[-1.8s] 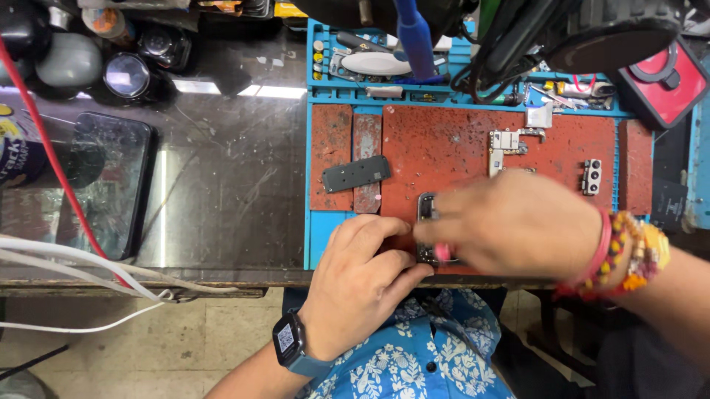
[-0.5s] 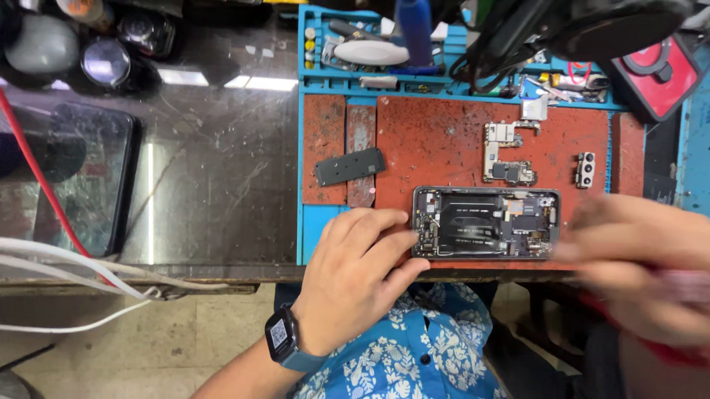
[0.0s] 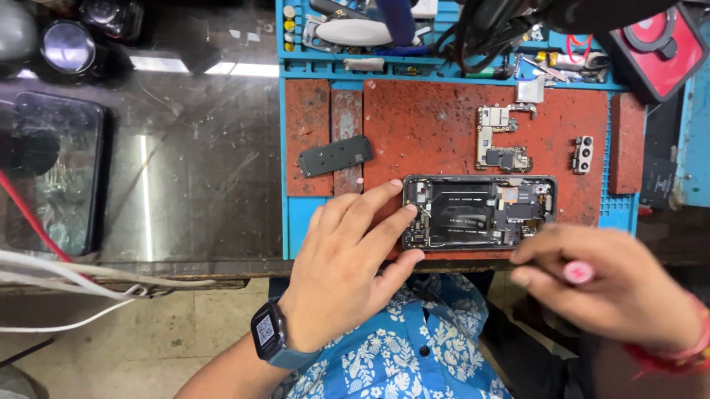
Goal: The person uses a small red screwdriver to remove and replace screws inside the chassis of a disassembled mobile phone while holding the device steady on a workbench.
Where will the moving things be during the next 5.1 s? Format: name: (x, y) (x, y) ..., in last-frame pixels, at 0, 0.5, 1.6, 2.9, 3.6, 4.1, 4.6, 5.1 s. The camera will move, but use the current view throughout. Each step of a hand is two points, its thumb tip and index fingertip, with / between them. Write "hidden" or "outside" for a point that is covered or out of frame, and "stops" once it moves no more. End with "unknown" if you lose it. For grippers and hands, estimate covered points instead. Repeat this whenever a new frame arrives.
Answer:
small red screwdriver: (576, 272) (445, 216) (418, 199) (344, 223) (418, 195) (445, 188) (503, 196) (489, 182)
left hand: (414, 258)/(409, 210) (414, 258)/(408, 206) (413, 255)/(405, 209) (359, 272)/(339, 235) (418, 258)/(410, 212) (417, 259)/(408, 213) (416, 260)/(414, 220) (416, 261)/(414, 222)
right hand: (523, 278)/(523, 261) (445, 223)/(427, 207) (437, 210)/(400, 190) (359, 228)/(344, 219) (425, 214)/(412, 196) (432, 222)/(426, 203) (469, 224)/(432, 209) (461, 208)/(431, 216)

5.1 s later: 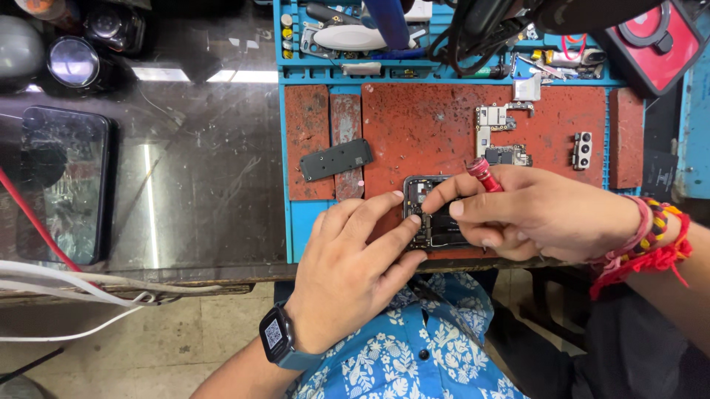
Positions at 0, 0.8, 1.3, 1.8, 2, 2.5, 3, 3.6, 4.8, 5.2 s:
small red screwdriver: (488, 181) (473, 216) (436, 219) (435, 212) (436, 239) (435, 241) (444, 247) (555, 258) (554, 256) (546, 250)
right hand: (461, 207)/(432, 217) (453, 231)/(439, 201) (443, 228)/(425, 213) (446, 225)/(436, 211) (451, 247)/(428, 232) (448, 249)/(425, 231) (452, 258)/(425, 233) (516, 274)/(506, 224) (527, 247)/(517, 232) (508, 255)/(505, 226)

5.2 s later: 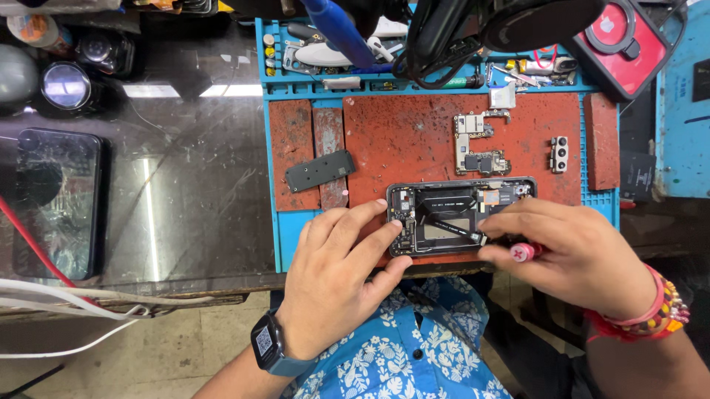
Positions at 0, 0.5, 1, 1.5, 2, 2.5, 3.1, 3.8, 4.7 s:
small red screwdriver: (526, 252) (531, 239) (498, 217) (595, 171) (472, 228) (429, 210) (413, 199) (414, 243) (379, 247)
black ribbon flex cables: (455, 224) (451, 223) (450, 200) (525, 142) (507, 137) stops
small black circuit board: (405, 235) (405, 235) (405, 235) (405, 235) (405, 235) (405, 235) (405, 235) (405, 235) (397, 247)
left hand: (404, 265)/(393, 226) (404, 265)/(394, 226) (405, 265)/(395, 226) (406, 267)/(395, 227) (402, 265)/(390, 219) (398, 265)/(387, 221) (398, 264)/(384, 221) (394, 265)/(377, 195) (396, 264)/(346, 183)
right hand: (489, 258)/(486, 230) (490, 234)/(487, 216) (475, 217)/(474, 202) (551, 165)/(563, 145) (442, 238)/(442, 214) (418, 231)/(412, 198) (412, 223)/(406, 196) (415, 253)/(397, 234) (414, 256)/(380, 240)

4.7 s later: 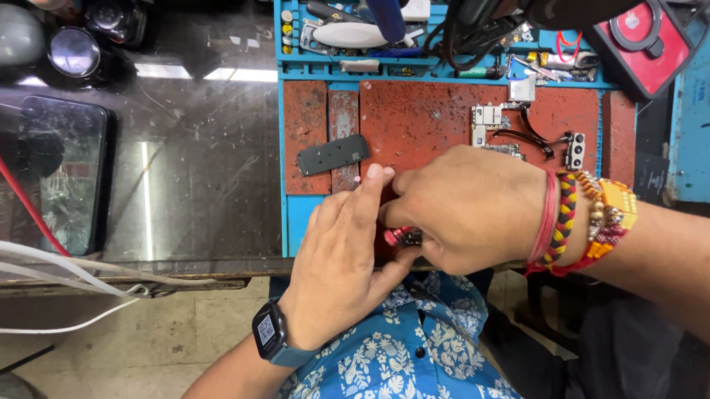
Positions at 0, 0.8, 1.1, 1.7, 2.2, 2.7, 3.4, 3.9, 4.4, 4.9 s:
small red screwdriver: (396, 235) (398, 234) (399, 227) (423, 213) (442, 225) (448, 229) (457, 217) (551, 192) (480, 212) (472, 240)
small black circuit board: (413, 236) (414, 236) (416, 234) (414, 227) (415, 222) (415, 221) (416, 222) (441, 204) (441, 204) (449, 225)
left hand: (413, 253)/(374, 165) (411, 254)/(369, 165) (409, 253)/(370, 166) (412, 257)/(375, 167) (410, 256)/(379, 169) (410, 256)/(384, 170) (411, 256)/(397, 178) (410, 255)/(406, 187) (415, 257)/(417, 202) (416, 258)/(417, 208)
right hand: (432, 246)/(397, 228) (426, 249)/(393, 232) (432, 242)/(389, 212) (429, 226)/(417, 198) (432, 252)/(426, 193) (431, 252)/(431, 209) (440, 237)/(425, 204) (504, 222)/(500, 200) (455, 228)/(459, 188) (463, 239)/(462, 227)

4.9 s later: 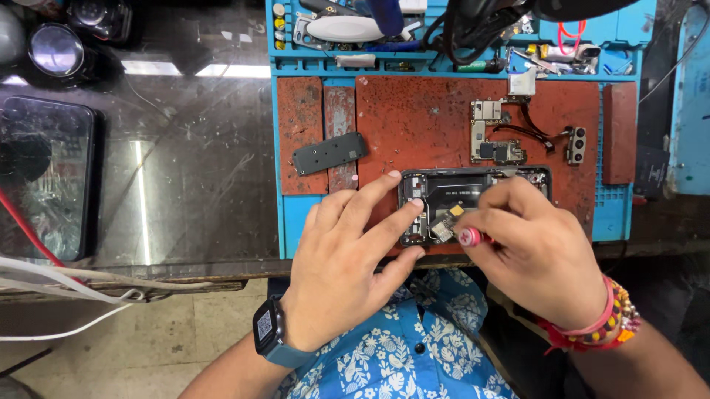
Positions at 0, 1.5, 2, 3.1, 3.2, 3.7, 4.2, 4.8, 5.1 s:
small red screwdriver: (472, 237) (617, 176) (532, 255) (495, 266) stops
small black circuit board: (448, 223) (547, 151) stops
left hand: (415, 257)/(415, 206) (417, 256)/(411, 202) (416, 256)/(417, 218) (436, 257)/(439, 238) (436, 253)/(436, 238) (418, 253)/(437, 225) (423, 251)/(435, 229) (423, 246)/(438, 220) (394, 246)/(416, 220)
right hand: (462, 237)/(461, 224) (555, 172)/(574, 153) (486, 242)/(501, 216) (465, 253)/(474, 228) stops

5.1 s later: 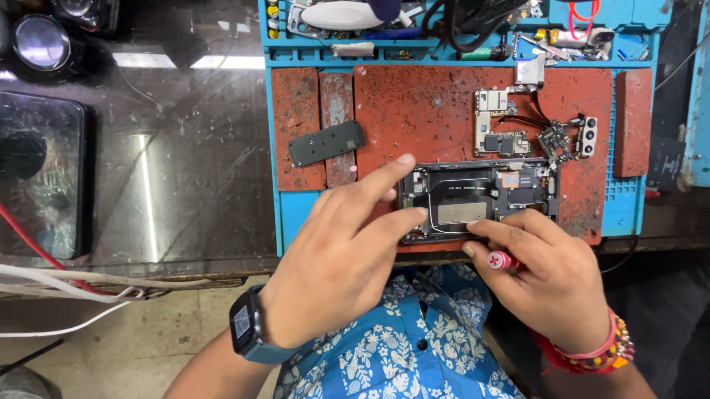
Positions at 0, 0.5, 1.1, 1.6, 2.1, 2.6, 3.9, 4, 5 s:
small red screwdriver: (503, 260) (495, 253) (491, 252) (488, 250) (478, 262) (521, 282) (503, 237) (501, 233) (448, 235)
left hand: (392, 241)/(415, 214) (404, 256)/(409, 229) (403, 252)/(406, 229) (404, 252)/(408, 231) (404, 253)/(407, 231) (405, 253)/(407, 230) (402, 248)/(402, 214) stops
right hand: (466, 251)/(474, 222) (465, 250)/(470, 221) (474, 252)/(472, 229) (479, 243)/(473, 228) (465, 248)/(468, 237) (481, 255)/(496, 247) (471, 265)/(432, 233) (468, 263)/(430, 233) (434, 255)/(433, 241)

